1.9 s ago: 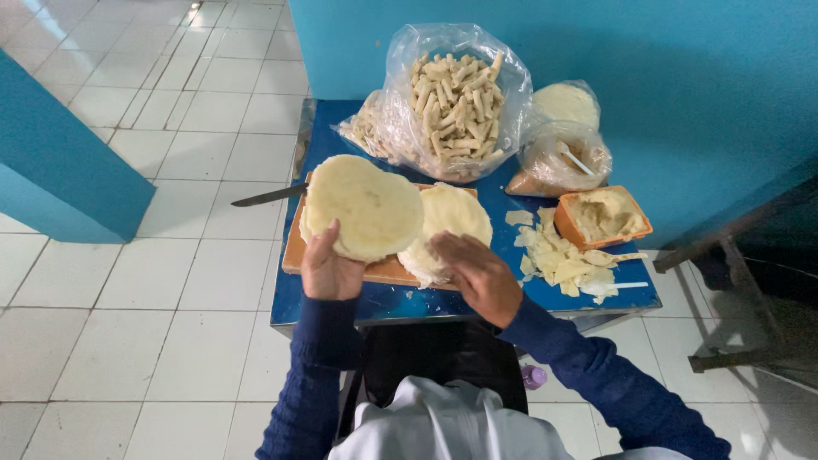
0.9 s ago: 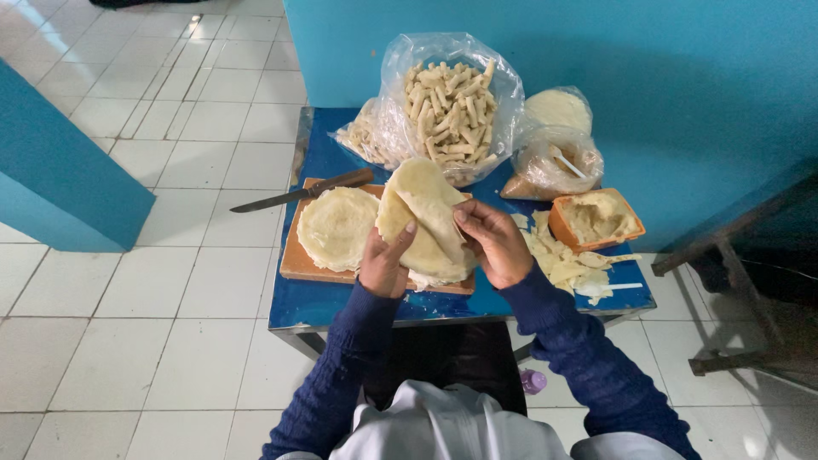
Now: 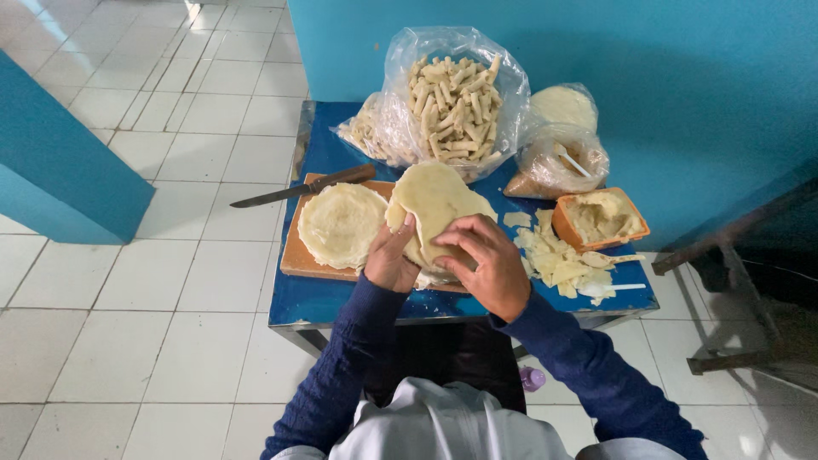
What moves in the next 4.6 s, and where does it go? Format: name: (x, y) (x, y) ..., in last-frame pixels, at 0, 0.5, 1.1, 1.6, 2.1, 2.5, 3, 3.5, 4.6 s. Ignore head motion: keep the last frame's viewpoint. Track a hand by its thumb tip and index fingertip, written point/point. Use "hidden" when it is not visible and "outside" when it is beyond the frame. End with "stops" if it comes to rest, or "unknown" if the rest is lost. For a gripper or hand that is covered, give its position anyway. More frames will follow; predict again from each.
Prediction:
bunch of round pastry wrappers: (437, 212) (436, 217) (424, 224) (411, 220) (343, 202) (340, 219) stops
thin round pastry wrapper: hidden hidden (450, 211) (480, 197) (529, 175) (521, 184) (473, 189) (442, 226) (438, 222)
left hand: (408, 217)/(418, 193) (402, 213)/(420, 194) (416, 226)/(422, 204) (383, 215)/(389, 191) (314, 201)/(322, 177) (331, 213)/(290, 176) (450, 223)/(454, 218) (421, 214)/(438, 229) (446, 233)/(428, 216)
right hand: (442, 262)/(440, 241) (444, 256)/(442, 244) (466, 215)/(471, 222) (532, 184)/(521, 177) (568, 158)/(555, 148) (566, 164)/(547, 156) (522, 172)/(500, 163) (453, 245)/(454, 230) (455, 233)/(457, 218)

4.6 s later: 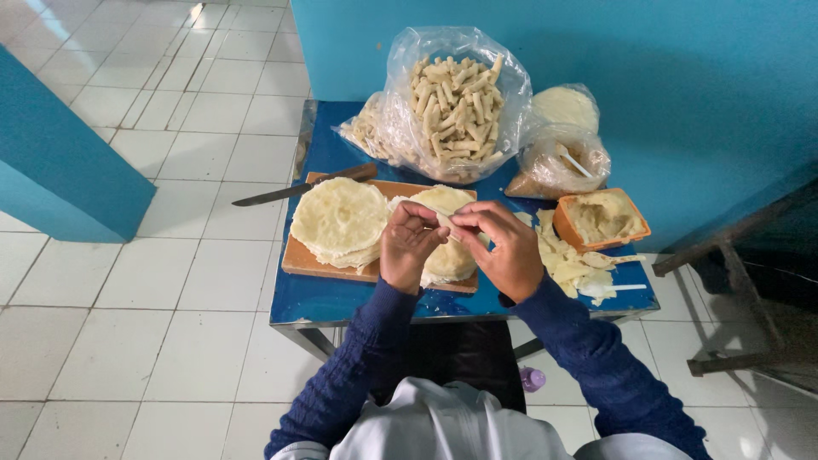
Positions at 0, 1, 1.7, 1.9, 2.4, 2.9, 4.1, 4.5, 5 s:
thin round pastry wrapper: (440, 221) (461, 216) (460, 213) (465, 221) (466, 220) (448, 235) (311, 209) (440, 216) (450, 224)
thin round pastry wrapper: hidden hidden hidden hidden hidden (463, 220) (442, 232) (444, 260) hidden
left hand: (447, 232)/(430, 216) (442, 230)/(433, 201) (445, 193)/(438, 187) (452, 200)/(446, 192) (455, 206)/(434, 195) (433, 197)/(423, 194) (293, 185)/(286, 185) (431, 194)/(435, 186) (431, 197)/(426, 175)
right hand: (456, 232)/(459, 218) (478, 200)/(479, 204) (497, 195)/(465, 189) (465, 205)/(463, 183) (490, 199)/(486, 188) (484, 231)/(469, 217) (439, 281)/(432, 243) (484, 232)/(464, 193) (467, 209)/(471, 195)

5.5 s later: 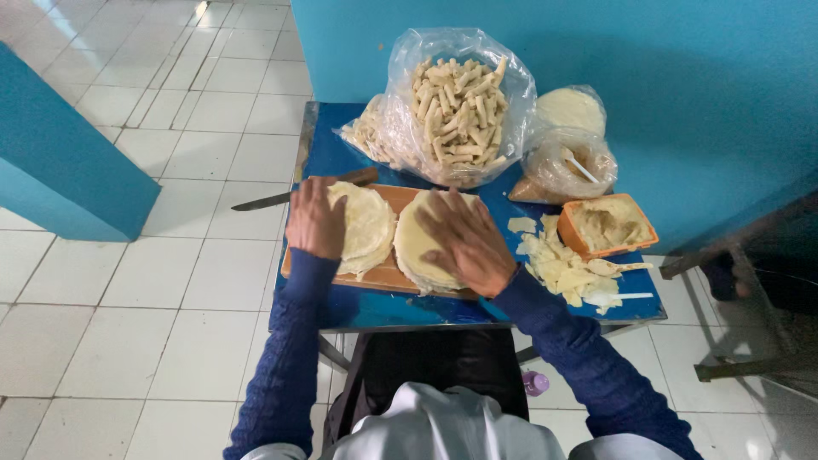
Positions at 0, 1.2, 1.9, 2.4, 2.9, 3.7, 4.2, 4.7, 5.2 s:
bunch of round pastry wrappers: (354, 224) (472, 250) (504, 276) (502, 281) (511, 287) (503, 283) (482, 297) (449, 297) (342, 297)
thin round pastry wrapper: hidden hidden hidden hidden hidden hidden (474, 245) (483, 236) (495, 215)
left hand: (346, 197)/(332, 178) (430, 229)/(446, 211) (484, 279)/(491, 253) (478, 273)/(488, 250) (496, 288)/(497, 264) (477, 293)/(482, 245) (469, 267)/(463, 236) (422, 265)/(431, 242) (293, 267)/(310, 240)
right hand: (428, 252)/(427, 205) (509, 183)/(508, 184) (507, 287)/(516, 275) (507, 289)/(515, 282) (543, 263)/(536, 263) (527, 257)/(517, 251) (464, 281)/(485, 243) (496, 205)/(506, 207) (501, 181)/(514, 179)

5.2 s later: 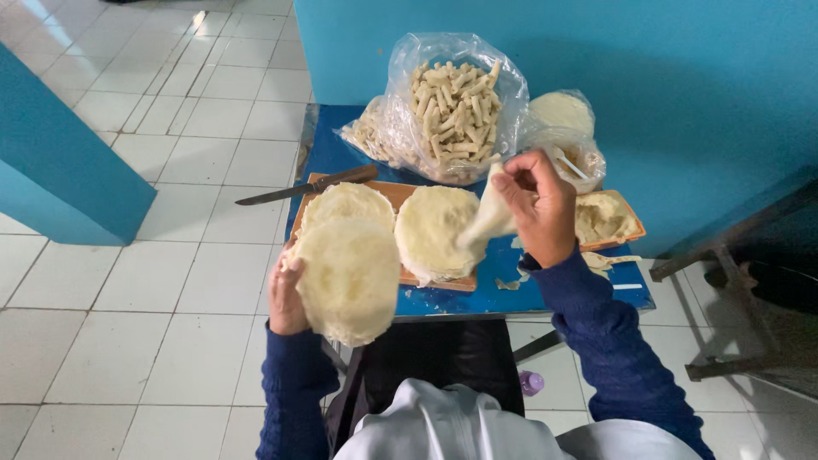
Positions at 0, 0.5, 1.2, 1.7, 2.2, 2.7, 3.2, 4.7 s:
bunch of round pastry wrappers: (348, 279) (311, 281) (317, 284) (319, 287) (316, 289) (316, 287) (409, 243) (465, 250)
thin round pastry wrapper: (491, 208) (436, 229) (444, 234) (441, 233) (441, 235) (440, 235) (466, 203) (466, 203)
left hand: (294, 261)/(311, 236) (260, 272)/(274, 246) (266, 274)/(281, 248) (267, 275)/(282, 250) (264, 277)/(280, 251) (264, 274)/(281, 247) (359, 220)/(363, 196) (460, 262)/(460, 224)
right hand: (497, 175)/(509, 174) (424, 187)/(435, 181) (476, 206)/(472, 188) (461, 256)/(462, 250) (418, 239)/(410, 238) (415, 233)/(404, 225) (439, 234)/(426, 207) (483, 205)/(487, 202)

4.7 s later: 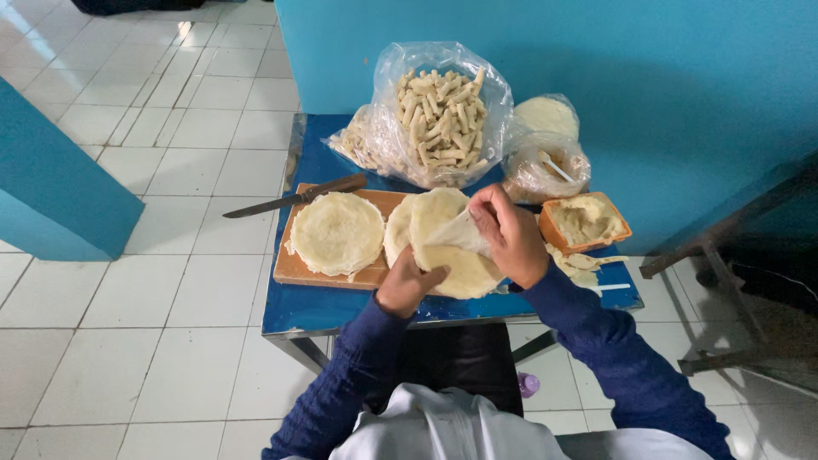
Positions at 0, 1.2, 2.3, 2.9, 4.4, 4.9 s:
bunch of round pastry wrappers: (455, 256) (436, 257) (297, 258) (399, 212) (433, 227) (432, 230)
thin round pastry wrapper: (458, 231) (477, 248) (433, 239) (427, 268) stops
left hand: (450, 268)/(450, 230) (415, 233)/(424, 219) (236, 271)/(266, 236) (344, 221)/(381, 198) (415, 247)/(422, 230) (414, 243)/(422, 228)
right hand: (472, 211)/(475, 208) (512, 238)/(489, 237) (441, 271)/(422, 246) (417, 254)/(413, 232) (454, 245)/(443, 239) (450, 268)/(452, 264)

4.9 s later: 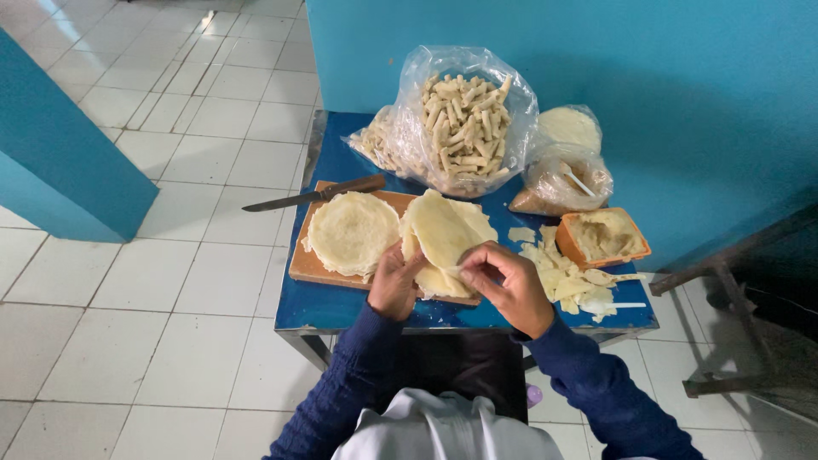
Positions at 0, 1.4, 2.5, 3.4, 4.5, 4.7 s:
bunch of round pastry wrappers: (447, 235) (455, 255) (456, 262) (457, 253) (457, 271) (461, 279)
thin round pastry wrapper: hidden hidden hidden (454, 270) (458, 254) (459, 249)
left hand: (428, 247)/(436, 232) (442, 280)/(452, 249) (441, 281)/(452, 250) (461, 299)/(462, 243) (459, 279)/(443, 229) (447, 267)/(444, 228)
right hand: (464, 275)/(466, 271) (468, 283)/(472, 277) (473, 296)/(474, 293) (475, 288)/(476, 289) (488, 244)/(485, 245) (461, 268)/(459, 239)

